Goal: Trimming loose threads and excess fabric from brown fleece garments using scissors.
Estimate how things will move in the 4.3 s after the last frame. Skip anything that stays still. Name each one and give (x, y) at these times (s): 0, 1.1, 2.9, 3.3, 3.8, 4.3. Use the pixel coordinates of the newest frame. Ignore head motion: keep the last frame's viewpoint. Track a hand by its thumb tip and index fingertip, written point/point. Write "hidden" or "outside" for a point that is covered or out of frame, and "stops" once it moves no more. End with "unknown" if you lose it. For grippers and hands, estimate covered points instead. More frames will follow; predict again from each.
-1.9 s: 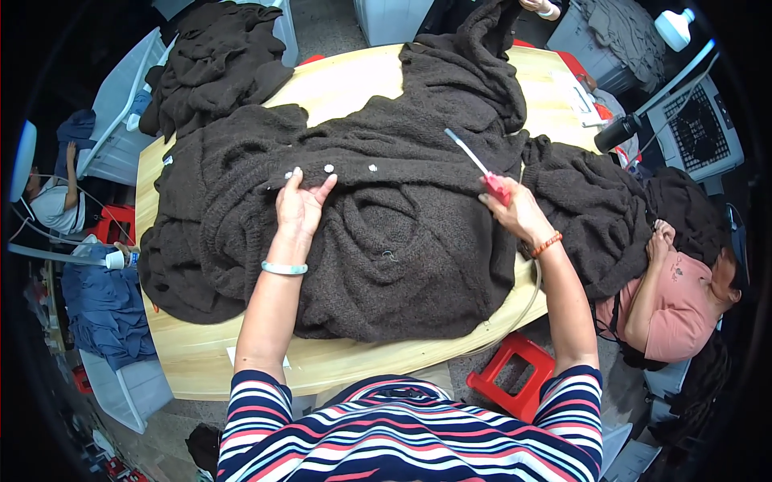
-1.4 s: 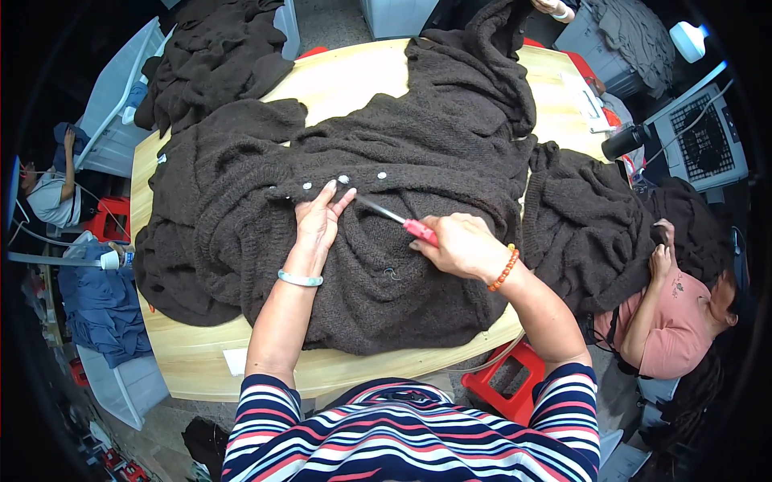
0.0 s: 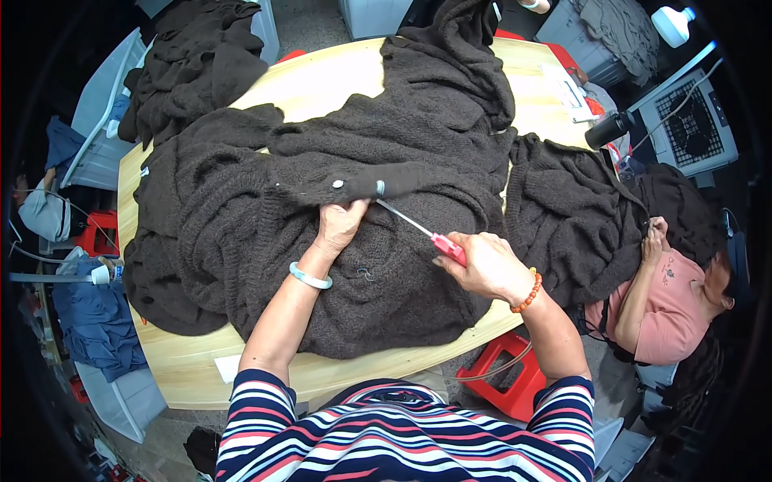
red-handled tool with long metal tip: (437, 240) (429, 277) (451, 309) (423, 371) (524, 227) (453, 286)
brown fleece buttoned cardigan: (374, 235) (363, 246) (354, 270) (365, 328) (365, 264) (362, 269)
left hand: (360, 195)/(362, 185) (327, 228)/(339, 226) (265, 299)/(257, 292) (202, 279)/(229, 256) (188, 270)/(181, 264) (320, 318)/(317, 294)
right hand: (443, 257)/(449, 244) (427, 296)/(436, 285) (451, 327)/(452, 313) (439, 377)/(425, 364) (524, 249)/(521, 225) (447, 303)/(452, 277)

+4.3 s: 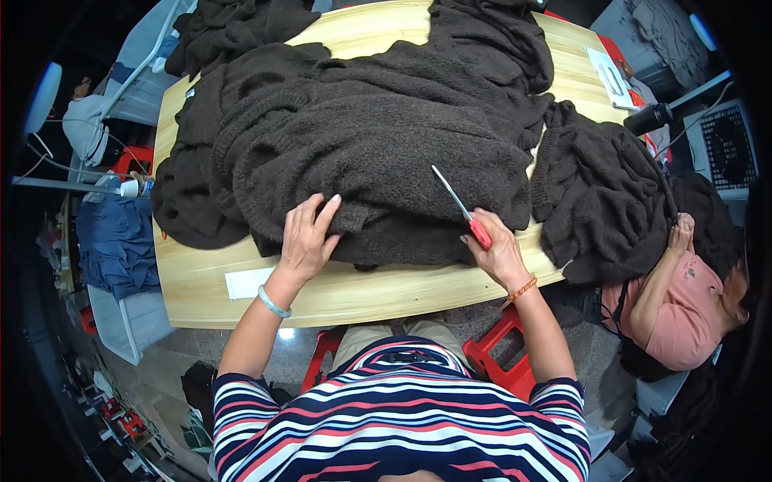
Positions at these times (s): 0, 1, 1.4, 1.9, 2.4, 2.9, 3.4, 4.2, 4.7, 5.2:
red-handled tool with long metal tip: (473, 223) (457, 193) (526, 125) (512, 177) (433, 179) (462, 200) (436, 190) (405, 185) (426, 185) (424, 189)
brown fleece buttoned cardigan: (386, 187) (390, 170) (392, 167) (419, 176) (418, 178) (413, 179) (405, 178) (396, 174) (399, 176) (409, 176)
left hand: (336, 231)/(337, 201) (220, 194)/(231, 189) (274, 138)/(278, 135) (419, 193)/(424, 163) (419, 198)/(428, 172) (419, 194)/(424, 171) (351, 144)/(349, 131) (346, 154)/(347, 147) (364, 143)/(362, 131) (362, 147)/(362, 149)
right hand: (465, 240)/(473, 213) (448, 224)/(436, 190) (516, 158)/(509, 132) (504, 191)/(506, 170) (441, 192)/(452, 191) (469, 219)/(473, 207) (435, 204)/(441, 197) (407, 197)/(414, 189) (425, 199)/(432, 192) (426, 204)/(433, 196)

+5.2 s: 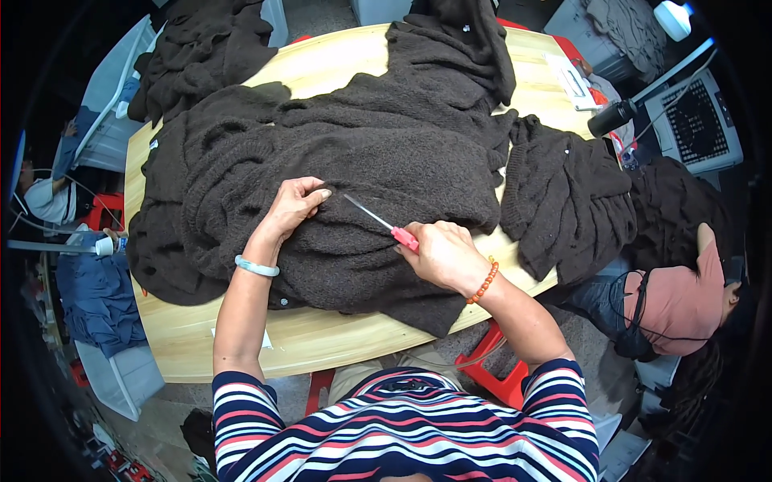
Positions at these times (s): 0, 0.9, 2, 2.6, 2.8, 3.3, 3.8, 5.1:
red-handled tool with long metal tip: (397, 233) (446, 262) (451, 260) (437, 265) (450, 260) (403, 266) (369, 263) (402, 269)
left hand: (329, 193)/(330, 196) (374, 214)/(370, 211) (379, 219)/(377, 208) (374, 225)/(376, 213) (341, 217)/(337, 188) (326, 214)/(315, 216) (306, 197)/(317, 208) (339, 219)/(331, 194)
right hand: (401, 248)/(407, 237) (448, 276)/(454, 266) (446, 274)/(455, 265) (437, 286)/(445, 275) (445, 275)/(453, 267) (408, 278)/(416, 269) (377, 273)/(387, 266) (404, 282)/(410, 272)

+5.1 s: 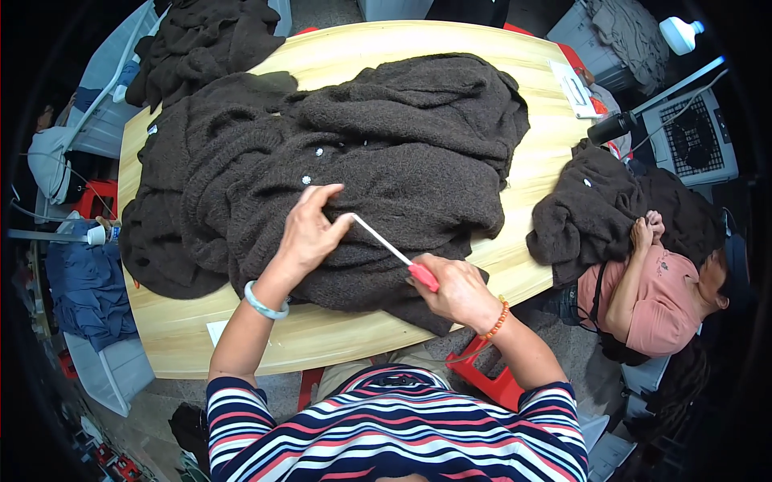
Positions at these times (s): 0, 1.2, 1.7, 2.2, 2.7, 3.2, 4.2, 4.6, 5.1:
red-handled tool with long metal tip: (413, 268) (438, 275) (421, 270) (381, 260) (376, 261) (348, 281) (400, 291) (427, 279) (405, 325)
brown fleece buttoned cardigan: (386, 223) (388, 223) (381, 226) (376, 225) (374, 224) (374, 224) (379, 220) (385, 226) (408, 253)
left hand: (349, 216)/(341, 189) (384, 227)/(385, 227) (318, 215)/(316, 194) (319, 210)/(313, 224) (308, 221)/(318, 211) (325, 261)/(348, 276) (281, 209)/(250, 171) (304, 220)/(287, 187) (352, 311)/(349, 293)
right hand: (415, 281)/(419, 270) (442, 290)/(450, 282) (422, 283)/(430, 276) (388, 276)/(397, 267) (375, 275)/(384, 267) (374, 309)/(367, 283) (428, 314)/(423, 298) (447, 307)/(447, 297) (439, 337)/(435, 325)

